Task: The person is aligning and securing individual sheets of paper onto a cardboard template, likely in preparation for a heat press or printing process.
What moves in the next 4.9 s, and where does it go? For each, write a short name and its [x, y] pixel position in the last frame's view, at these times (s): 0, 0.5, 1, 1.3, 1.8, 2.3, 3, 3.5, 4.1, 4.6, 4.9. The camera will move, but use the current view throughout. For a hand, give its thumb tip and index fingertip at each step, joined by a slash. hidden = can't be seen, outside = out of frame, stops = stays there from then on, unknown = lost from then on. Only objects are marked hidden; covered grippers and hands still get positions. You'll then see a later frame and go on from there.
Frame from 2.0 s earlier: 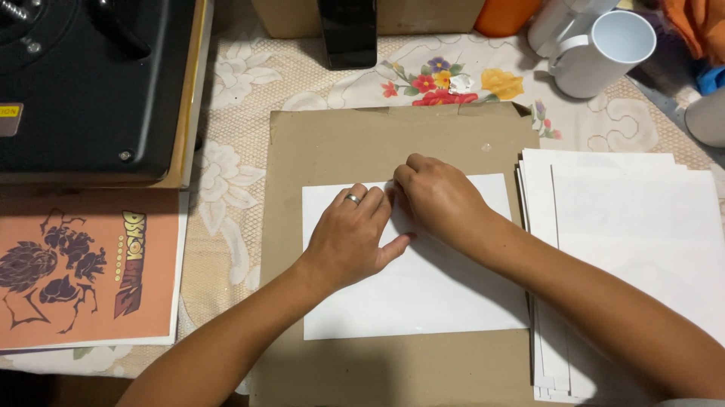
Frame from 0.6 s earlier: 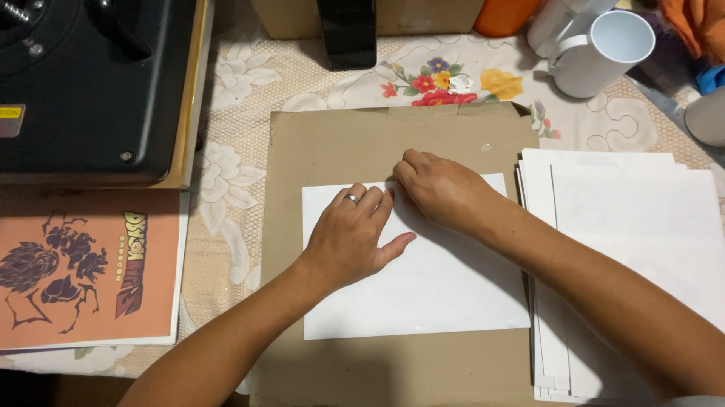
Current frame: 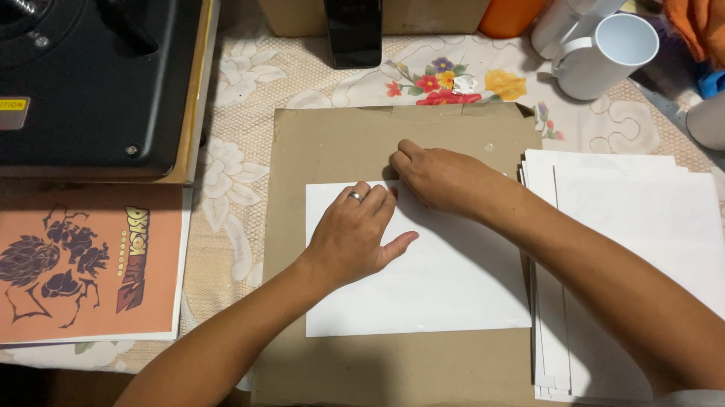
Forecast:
left hand: [413, 236]/[391, 201] [413, 236]/[393, 199] [414, 235]/[394, 197] [414, 235]/[393, 197] [412, 235]/[394, 196] [323, 229]/[308, 167] [320, 186]/[323, 174] [319, 180]/[314, 186] stops
right hand: [412, 172]/[408, 172] [419, 167]/[413, 164] [407, 175]/[409, 173] [406, 173]/[409, 173] [406, 159]/[407, 156] [434, 227]/[437, 172] [436, 203]/[432, 172] [343, 245]/[336, 204] [343, 243]/[330, 212] stops

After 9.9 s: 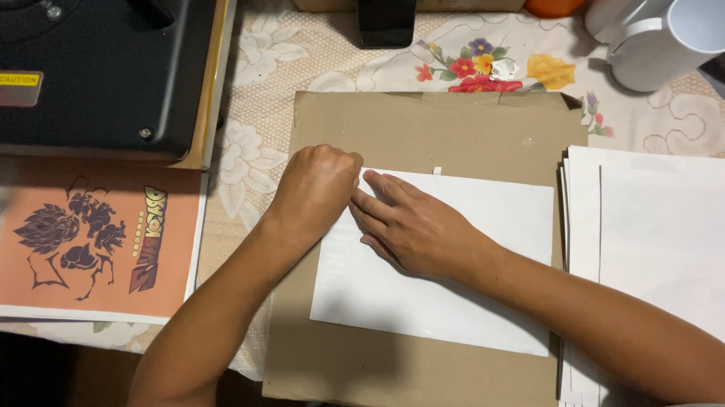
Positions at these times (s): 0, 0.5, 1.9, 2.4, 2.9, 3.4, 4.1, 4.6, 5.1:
white paper sheet with tape tabs: [436, 256] [436, 256] [436, 256] [436, 256] [436, 256] [431, 246] [438, 240] [434, 246] [423, 266]
left hand: [344, 168]/[338, 185] [345, 170]/[339, 184] [351, 169]/[344, 169] [352, 163]/[343, 167] [351, 159]/[342, 162] [342, 145]/[342, 149] [333, 126]/[346, 131] [340, 159]/[332, 131] [336, 136]/[351, 118]
right hand: [363, 239]/[347, 211] [363, 239]/[348, 210] [362, 238]/[350, 208] [363, 238]/[349, 208] [362, 238]/[350, 206] [374, 223]/[367, 169] [413, 162]/[412, 154] [493, 172]/[501, 170] [448, 217]/[451, 208]

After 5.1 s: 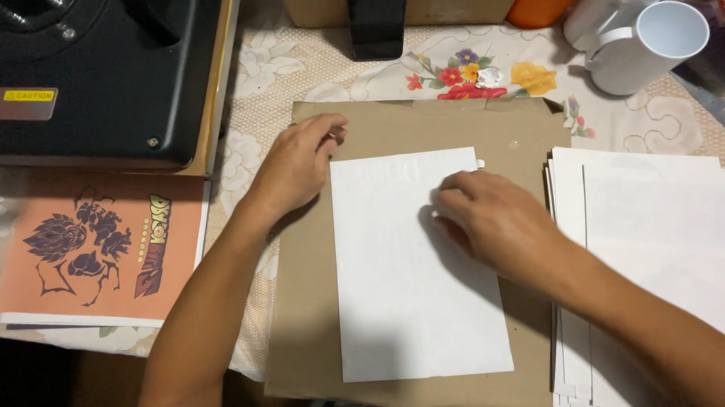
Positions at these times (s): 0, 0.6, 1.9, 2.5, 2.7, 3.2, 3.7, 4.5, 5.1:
left hand: [330, 143]/[344, 125] [376, 155]/[380, 147] [390, 158]/[390, 165] [382, 162]/[397, 160] [386, 162]/[396, 162] [380, 157]/[393, 156] [381, 159]/[404, 150] [382, 152]/[385, 150] [388, 150]/[396, 140]
right hand: [438, 217]/[441, 208] [396, 238]/[392, 203] [396, 239]/[379, 197] stops

